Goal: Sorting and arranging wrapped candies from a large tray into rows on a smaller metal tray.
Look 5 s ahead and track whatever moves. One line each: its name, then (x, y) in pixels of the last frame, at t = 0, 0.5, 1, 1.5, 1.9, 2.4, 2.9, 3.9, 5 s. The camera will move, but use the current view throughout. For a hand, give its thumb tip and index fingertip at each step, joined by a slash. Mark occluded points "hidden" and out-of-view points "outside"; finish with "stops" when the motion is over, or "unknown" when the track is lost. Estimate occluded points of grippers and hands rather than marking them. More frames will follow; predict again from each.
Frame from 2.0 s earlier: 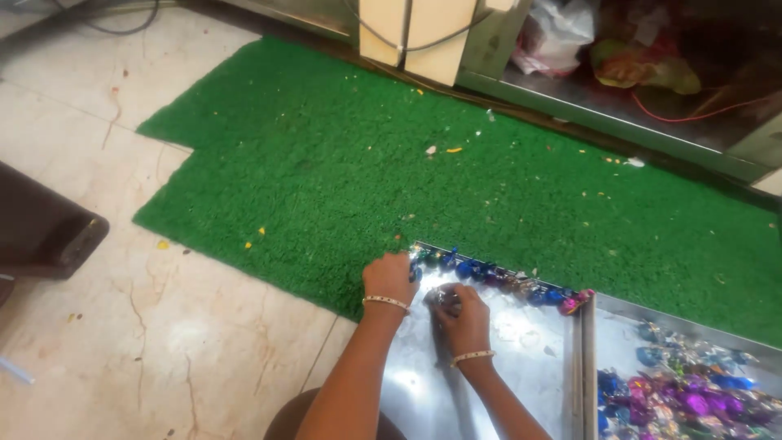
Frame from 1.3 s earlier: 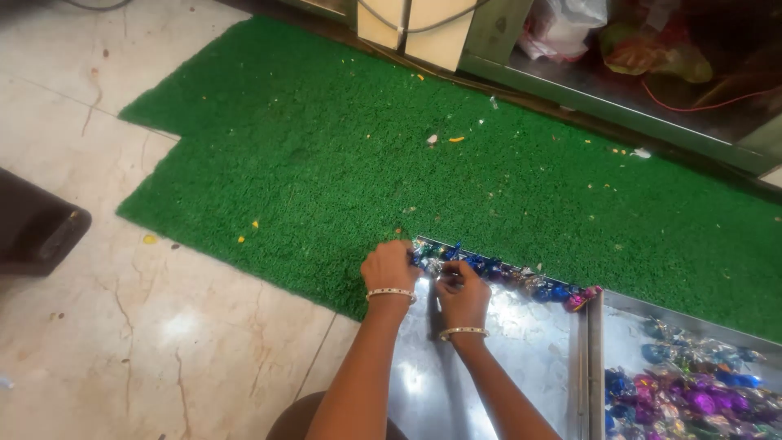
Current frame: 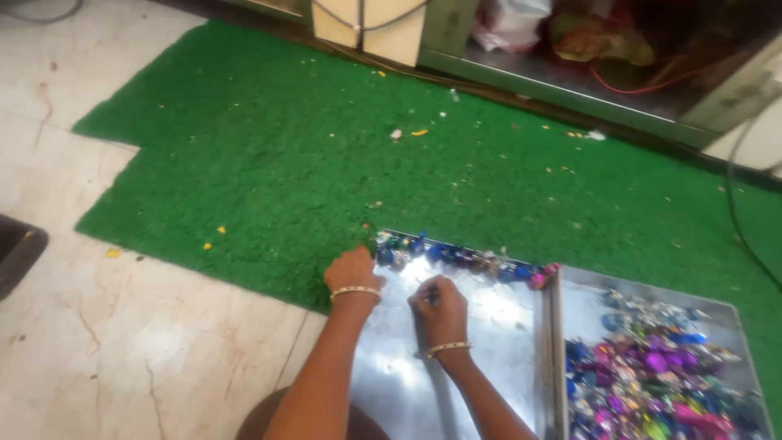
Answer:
dark blue and silver foil candy: hidden hidden (590, 350) (599, 328) (481, 289) (411, 265) stops
bright blue foil candy: hidden hidden hidden (600, 347) (581, 326) (461, 303) (434, 287) (432, 265) (432, 266)
left hand: (380, 278)/(363, 264) (493, 338)/(485, 330) (574, 355)/(574, 335) (590, 333)/(585, 322) (485, 295)/(480, 282) (422, 269)/(414, 262) (417, 278)/(408, 280) (419, 274)/(415, 275) (402, 272)/(395, 269)
right hand: (412, 299)/(423, 293) (566, 351)/(568, 344) (584, 366)/(590, 356) (597, 356)/(613, 346) (580, 328)/(579, 320) (457, 311)/(461, 299) (434, 299)/(445, 279) (429, 273)/(442, 262) (434, 276)/(442, 270)

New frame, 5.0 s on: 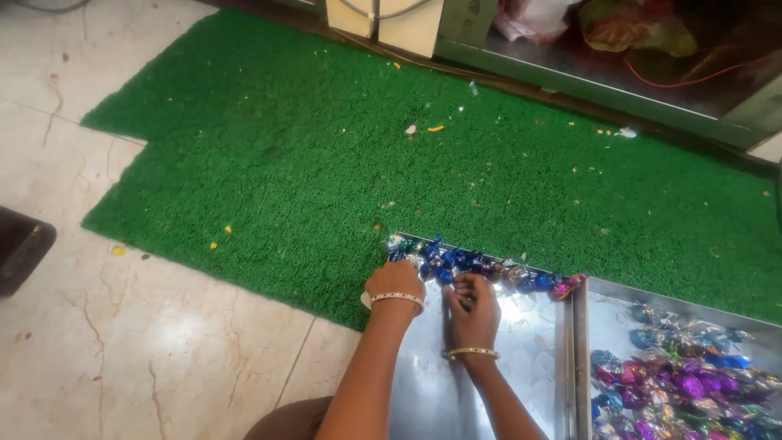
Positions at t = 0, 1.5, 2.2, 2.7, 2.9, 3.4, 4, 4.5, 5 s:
teal and silver foil candy: hidden hidden hidden hidden hidden hidden (651, 340) (604, 339) (502, 310)
pale blue and silver foil candy: hidden hidden hidden hidden hidden (663, 351) (700, 353) (642, 343) (542, 329)
left hand: (411, 282)/(404, 277) (442, 294)/(436, 296) (530, 339)/(535, 323) (613, 362)/(625, 343) (628, 351)/(654, 327) (656, 332)/(661, 326) (655, 350)/(657, 340) (611, 347)/(612, 340) (513, 340)/(512, 319)
right hand: (446, 288)/(456, 282) (448, 295)/(456, 286) (545, 330)/(549, 316) (675, 390)/(683, 369) (687, 374)/(695, 354) (655, 352)/(672, 339) (707, 345)/(725, 350) (635, 343)/(661, 336) (537, 334)/(547, 320)

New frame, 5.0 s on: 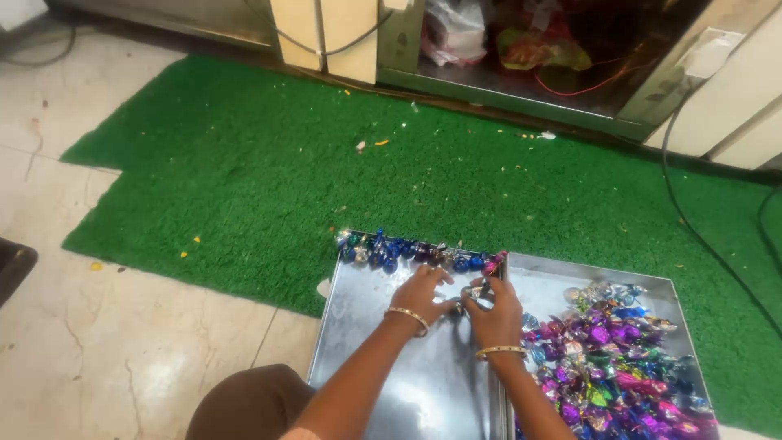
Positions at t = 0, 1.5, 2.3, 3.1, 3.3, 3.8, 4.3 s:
teal and silver foil candy: (440, 282) hidden hidden hidden hidden (410, 262) (410, 262)
pale blue and silver foil candy: (473, 293) (416, 272) (422, 265) stops
left hand: (450, 305)/(448, 288) (397, 255)/(402, 243) (396, 252)/(397, 251) (425, 281)/(417, 252) (465, 280)/(458, 248) (587, 313)/(584, 298) (579, 298)/(593, 279)
right hand: (467, 296)/(475, 284) (417, 280)/(432, 261) (420, 274)/(427, 260) (475, 275)/(482, 275) (525, 289)/(531, 290) (626, 319)/(634, 318) (643, 304)/(645, 297)

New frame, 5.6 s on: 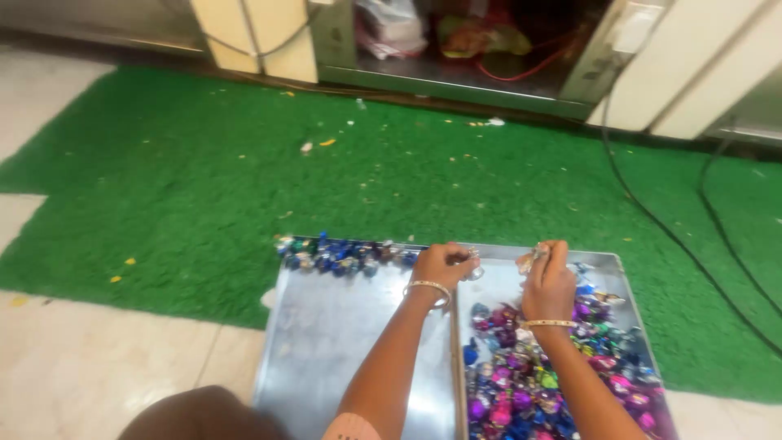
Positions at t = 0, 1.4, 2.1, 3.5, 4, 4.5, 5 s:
silver foil candy: (470, 265) (383, 277) (391, 269) hidden hidden hidden hidden
silver and gold foil candy: (532, 259) (402, 286) (404, 278) (401, 271) (401, 266) stops
left hand: (476, 262)/(469, 260) (378, 283)/(382, 272) (385, 279)/(384, 261) (380, 268)/(381, 253) stops
right hand: (543, 246)/(538, 249) (393, 294)/(399, 274) (393, 280)/(401, 269) (393, 277)/(405, 267) (395, 275)/(405, 264) (390, 281)/(406, 270) (392, 283)/(405, 272)

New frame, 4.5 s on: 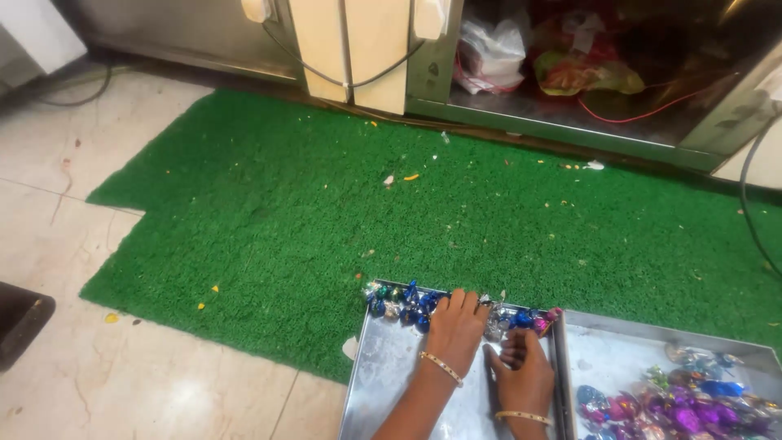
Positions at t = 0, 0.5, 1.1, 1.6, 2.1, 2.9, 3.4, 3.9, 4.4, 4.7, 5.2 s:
pink foil candy: hidden hidden hidden hidden hidden hidden hidden (594, 349) (531, 340) (523, 341) (528, 349)
dark pink foil candy: hidden hidden hidden hidden hidden (621, 386) (512, 342) hidden hidden hidden hidden
left hand: (473, 326)/(480, 312) (483, 333)/(490, 316) (532, 386)/(549, 347) (663, 431)/(673, 390) (633, 430)/(632, 412) (614, 385)/(625, 381) (502, 357)/(513, 347) (493, 353)/(501, 345) (491, 350)/(502, 335) (500, 352)/(500, 347) (498, 349)/(500, 348)
right hand: (488, 351)/(508, 340) (489, 353)/(506, 342) (538, 360)/(546, 346) (656, 417)/(660, 381) (654, 435)/(661, 404) (650, 400)/(648, 384) (591, 424)/(589, 384) (583, 358)/(603, 353) (525, 358)/(536, 337) (528, 360)/(530, 342) (518, 363)/(529, 343)

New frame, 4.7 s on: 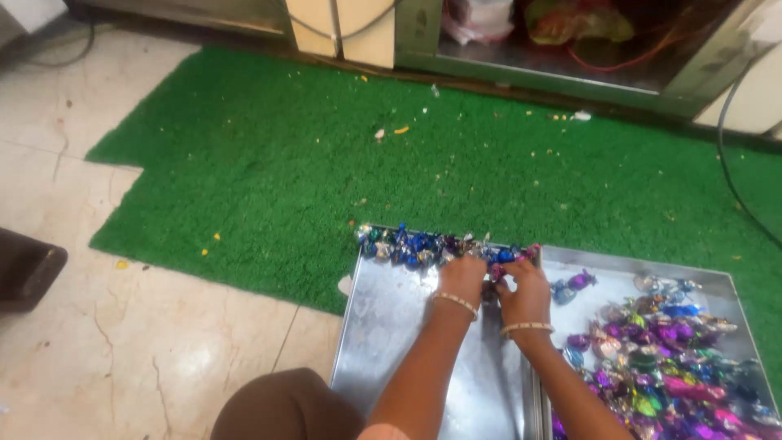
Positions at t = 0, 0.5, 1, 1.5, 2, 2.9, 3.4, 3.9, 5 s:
pink foil candy: (499, 273) (503, 280) (515, 270) (516, 266) (529, 265) (524, 278) stops
left hand: (476, 282)/(477, 277) (475, 279)/(477, 278) (502, 284)/(504, 279) (495, 279)/(496, 273) (506, 273)/(505, 262) (627, 361)/(631, 319) (621, 360)/(623, 325) (599, 339)/(608, 307) (492, 309)/(501, 297)
right hand: (499, 283)/(501, 267) (490, 285)/(500, 268) (509, 280)/(517, 262) (516, 282)/(519, 259) (535, 271)/(537, 249) (637, 351)/(646, 330) (617, 349)/(640, 331) (628, 329)/(644, 309) (547, 300)/(555, 288)

